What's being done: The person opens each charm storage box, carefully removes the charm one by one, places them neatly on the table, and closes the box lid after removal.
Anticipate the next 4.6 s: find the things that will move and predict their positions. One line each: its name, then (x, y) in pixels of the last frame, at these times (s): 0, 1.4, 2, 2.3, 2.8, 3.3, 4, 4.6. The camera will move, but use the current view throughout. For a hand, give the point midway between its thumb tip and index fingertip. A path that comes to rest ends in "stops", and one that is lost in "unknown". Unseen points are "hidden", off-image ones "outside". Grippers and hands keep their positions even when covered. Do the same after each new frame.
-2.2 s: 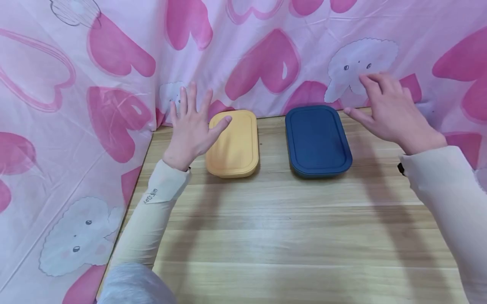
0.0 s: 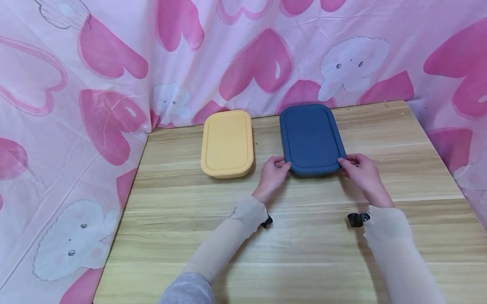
dark blue box lid: (312, 139) (312, 138) (311, 137) (312, 137) (312, 137) (314, 133) (325, 129) (339, 127)
left hand: (289, 161) (291, 161) (292, 162) (292, 162) (292, 159) (294, 156) (304, 155) (301, 158)
right hand: (345, 158) (344, 157) (344, 156) (344, 156) (346, 153) (349, 151) (352, 153) (363, 152)

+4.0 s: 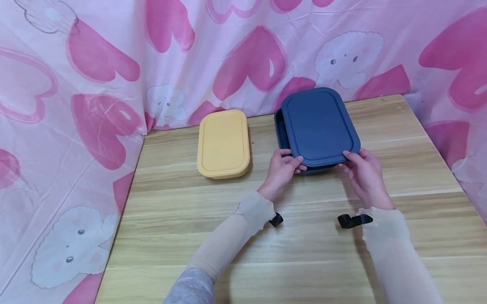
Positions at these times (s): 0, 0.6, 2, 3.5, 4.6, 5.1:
dark blue box lid: (320, 127) (335, 125) (384, 125) (367, 136) (360, 135) (359, 135)
right hand: (348, 150) (359, 149) (409, 149) (370, 172) (360, 174) (360, 173)

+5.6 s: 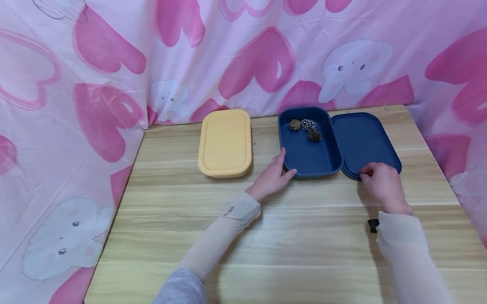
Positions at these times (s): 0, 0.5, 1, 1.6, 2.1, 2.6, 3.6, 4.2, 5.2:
right hand: (366, 175) (363, 162) (340, 151) (299, 153) (265, 166) (254, 170) (247, 170) stops

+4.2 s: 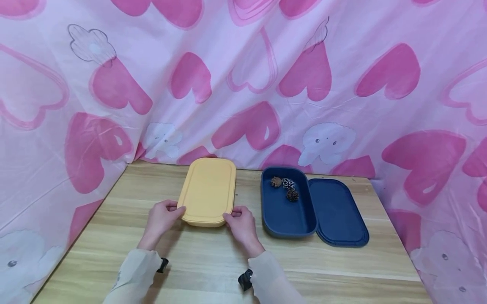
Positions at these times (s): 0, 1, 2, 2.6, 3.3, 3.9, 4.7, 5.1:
yellow box lid: (208, 190) (208, 188) (209, 184) (205, 179) (185, 178) (160, 179) (142, 181) (146, 181)
left hand: (181, 209) (180, 205) (181, 200) (179, 199) (159, 200) (129, 199) (116, 203) (128, 203)

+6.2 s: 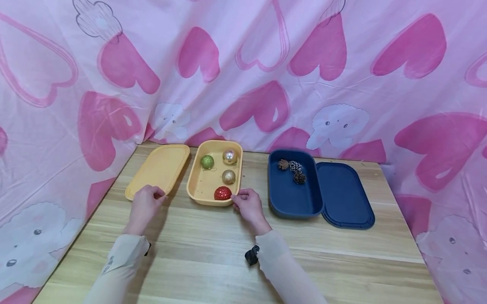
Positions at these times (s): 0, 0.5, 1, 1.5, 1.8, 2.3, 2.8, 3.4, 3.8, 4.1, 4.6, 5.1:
left hand: (163, 198) (165, 200) (165, 201) (167, 200) (167, 201) (169, 200) (177, 185) (204, 180) (218, 186) (223, 188) (223, 189) (225, 194)

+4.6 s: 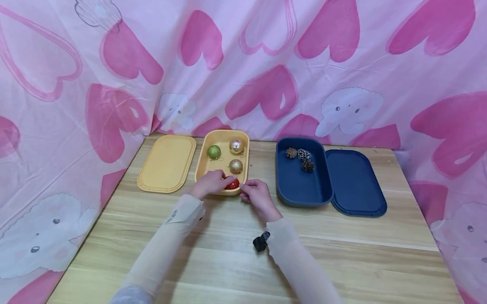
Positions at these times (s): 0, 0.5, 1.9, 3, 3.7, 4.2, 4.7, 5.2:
red ball ornament: (231, 183) (231, 182) (227, 177) (221, 176) (216, 181) (213, 187) (211, 197) (213, 204)
left hand: (230, 180) (233, 185) (230, 179) (224, 177) (217, 183) (212, 191) (212, 200) (212, 208)

